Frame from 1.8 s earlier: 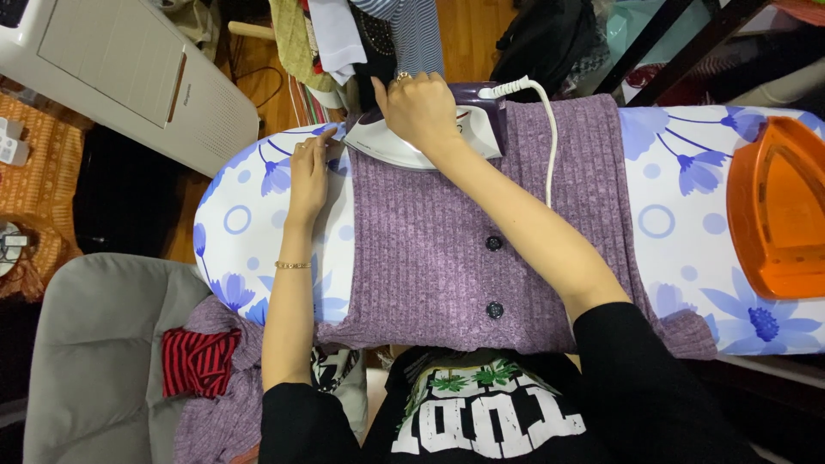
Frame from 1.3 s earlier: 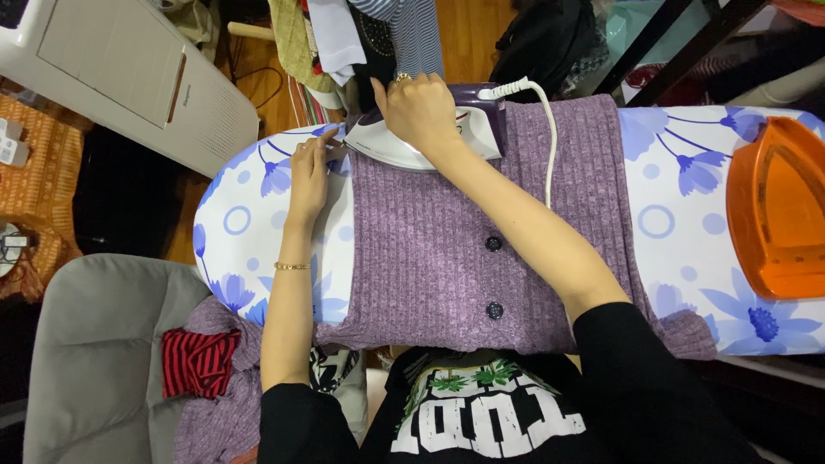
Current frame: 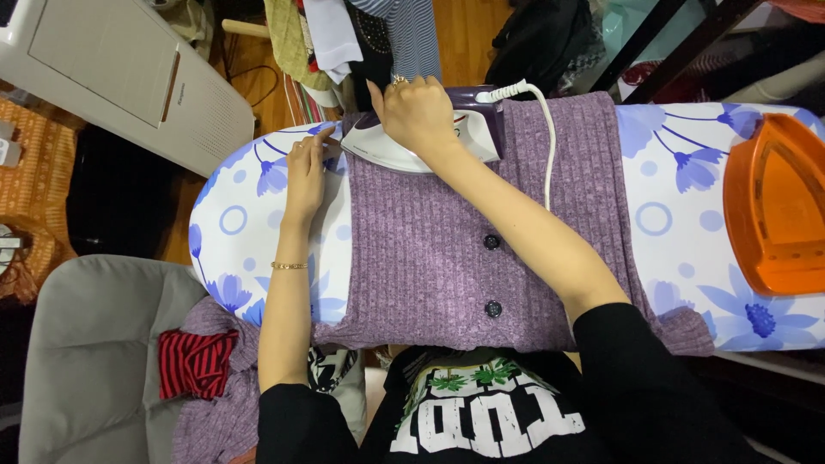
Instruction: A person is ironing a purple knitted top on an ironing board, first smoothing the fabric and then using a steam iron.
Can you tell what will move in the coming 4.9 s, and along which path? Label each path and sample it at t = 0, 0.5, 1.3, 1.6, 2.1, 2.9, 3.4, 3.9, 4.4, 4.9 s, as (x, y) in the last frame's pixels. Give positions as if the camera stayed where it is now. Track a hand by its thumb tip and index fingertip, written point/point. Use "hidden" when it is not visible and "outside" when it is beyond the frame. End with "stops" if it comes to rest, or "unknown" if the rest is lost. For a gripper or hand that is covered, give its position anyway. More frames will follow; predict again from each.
white and purple steam iron: (429, 134) (428, 136) (428, 141) (428, 143) (428, 145) (428, 149) (429, 150) (429, 153) (428, 155) (429, 160)
right hand: (368, 86)/(401, 108) (368, 87)/(402, 111) (368, 92)/(402, 116) (368, 93)/(402, 118) (368, 97)/(402, 121) (367, 106)/(397, 120) (366, 109)/(398, 124) (366, 113)/(398, 126) (367, 116)/(398, 129) (368, 119)/(399, 135)

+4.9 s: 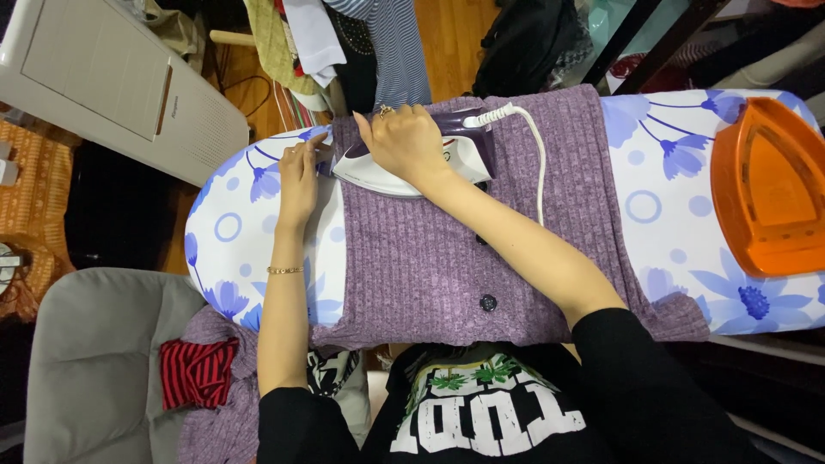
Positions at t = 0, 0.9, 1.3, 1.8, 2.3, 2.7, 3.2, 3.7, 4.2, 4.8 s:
white and purple steam iron: (418, 159) (418, 164) (418, 167) (418, 170) (419, 175) (420, 178) (420, 181) (420, 184) (422, 188) (423, 193)
right hand: (355, 121)/(386, 135) (355, 128)/(387, 138) (356, 131)/(387, 141) (356, 135)/(388, 145) (358, 142)/(388, 150) (359, 145)/(389, 154) (359, 150)/(391, 159) (360, 155)/(391, 164) (360, 160)/(391, 169) (362, 166)/(392, 174)

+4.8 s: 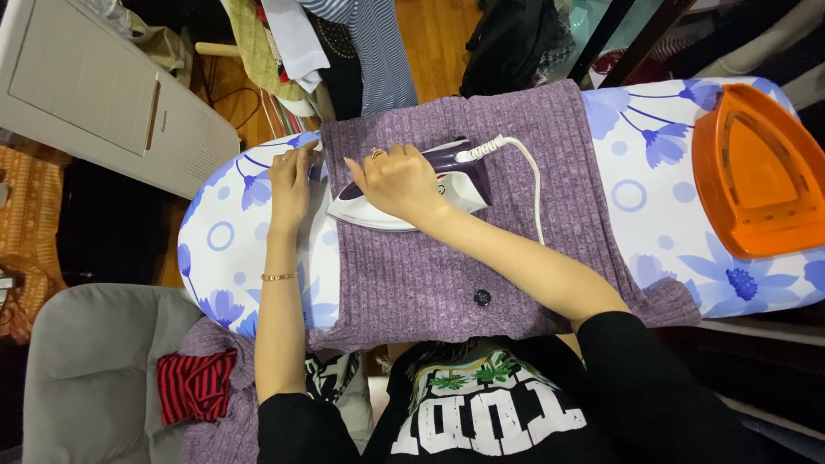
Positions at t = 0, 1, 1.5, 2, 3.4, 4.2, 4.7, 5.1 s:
white and purple steam iron: (411, 192) (412, 197) (412, 200) (413, 205) (414, 223) (419, 256) (418, 285) (416, 305)
left hand: (304, 148)/(320, 141) (340, 170)/(321, 143) (347, 178)/(323, 144) stops
right hand: (349, 167)/(380, 175) (352, 172)/(380, 181) (352, 177)/(380, 183) (352, 184)/(381, 190) (354, 213)/(381, 212) (369, 288)/(392, 276) (377, 329)/(401, 311) (377, 353)/(399, 333)

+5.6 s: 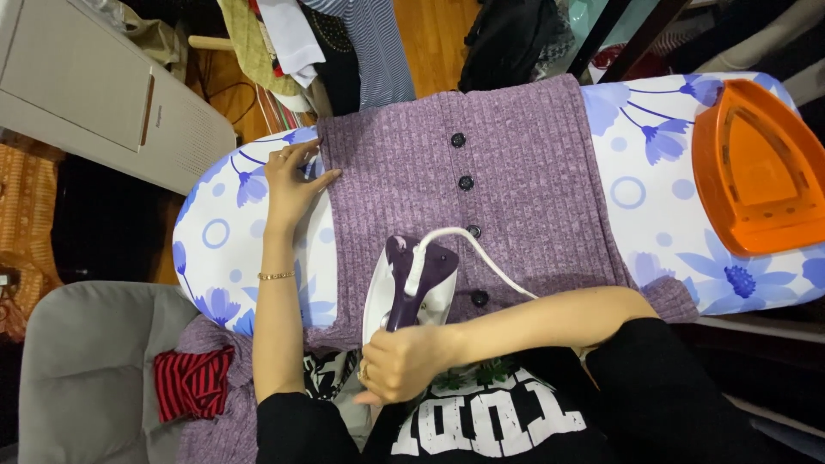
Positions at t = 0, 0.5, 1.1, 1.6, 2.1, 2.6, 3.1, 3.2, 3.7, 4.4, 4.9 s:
white and purple steam iron: (405, 324) (403, 345) (407, 320) (415, 265) (418, 205) (403, 161) (404, 175) (405, 191) (394, 288) (390, 274) (391, 169)
left hand: (339, 172)/(321, 142) (340, 171)/(322, 142) (340, 172)/(322, 142) (345, 176)/(321, 143) (342, 174)/(318, 144) (339, 174)/(317, 146) (336, 169)/(318, 145) (336, 170)/(318, 145) (336, 170)/(320, 144) (334, 165)/(319, 145) (280, 146)/(304, 135)
right hand: (355, 408)/(394, 370) (358, 446)/(389, 399) (375, 395)/(408, 357) (393, 304)/(412, 287) (388, 231)/(410, 221) (349, 157)/(376, 162) (348, 180)/(377, 183) (353, 202)/(381, 201) (346, 331)/(380, 316) (333, 303)/(356, 295) (333, 145)/(358, 148)

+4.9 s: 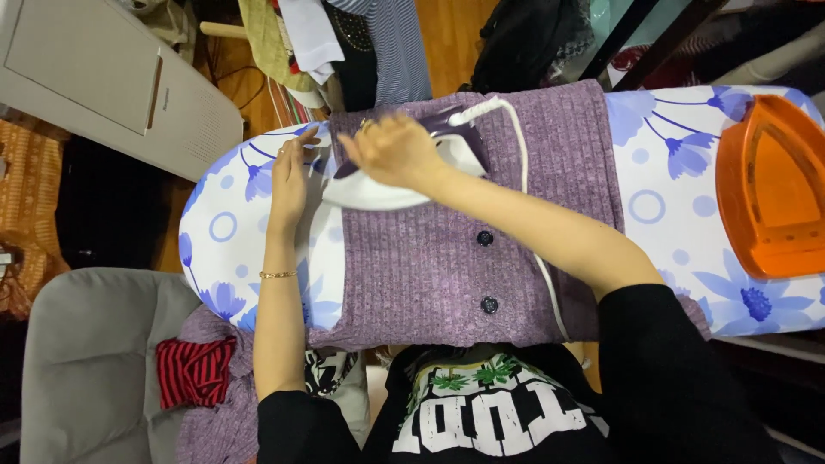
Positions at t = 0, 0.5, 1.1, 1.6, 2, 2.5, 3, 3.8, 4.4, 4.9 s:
white and purple steam iron: (406, 170) (403, 152) (421, 176) (406, 132) (409, 126) (423, 177) (428, 198) (393, 295) (433, 294) (428, 218)
left hand: (294, 141)/(318, 130) (296, 139)/(317, 128) (311, 142)/(323, 132) (303, 143)/(314, 127) (305, 144)/(312, 128) (349, 163)/(335, 139) (377, 283)/(358, 218) (327, 329)/(331, 325) (320, 323)/(326, 318) (324, 323)/(328, 316)
right hand: (349, 143)/(374, 147) (340, 119)/(368, 123) (366, 178)/(392, 175) (342, 78)/(376, 99) (348, 78)/(380, 93) (371, 180)/(396, 179) (386, 216)/(410, 206) (330, 351)/(363, 322) (410, 345)/(441, 319) (380, 223)/(409, 225)

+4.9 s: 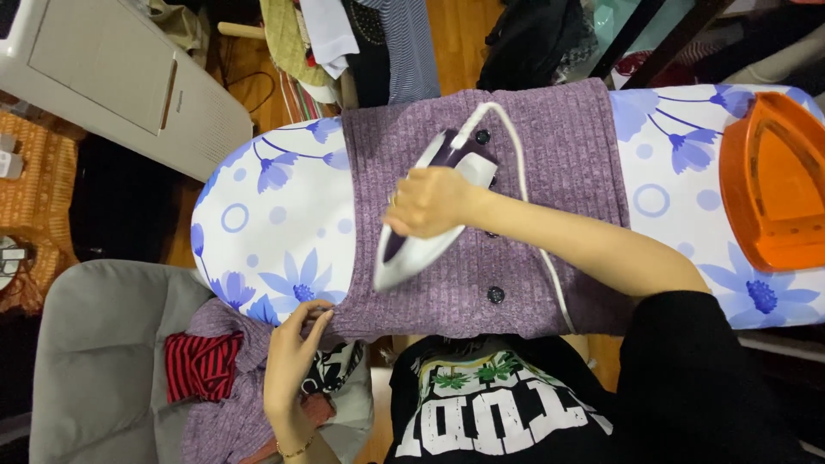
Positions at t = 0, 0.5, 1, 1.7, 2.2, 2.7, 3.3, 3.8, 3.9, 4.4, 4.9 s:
white and purple steam iron: (433, 213) (410, 136) (413, 145) (605, 138) (600, 136) (595, 148) (575, 150) (580, 142) (589, 137) (576, 117) (561, 111)
left hand: (329, 316)/(334, 309) (329, 317)/(334, 308) (334, 313)/(336, 302) (362, 215)/(354, 184) (373, 155)/(370, 130) (361, 146)/(362, 122) (347, 147)/(359, 128) (351, 145)/(355, 114) (353, 143)/(353, 114) stops
right hand: (386, 216)/(414, 219) (349, 93)/(386, 108) (348, 113)/(388, 128) (575, 70)/(613, 108) (562, 74)/(596, 106) (548, 115)/(587, 130) (526, 112)/(566, 130) (539, 104)/(575, 126) (548, 95)/(581, 117) (533, 67)/(571, 89) (520, 55)/(560, 86)

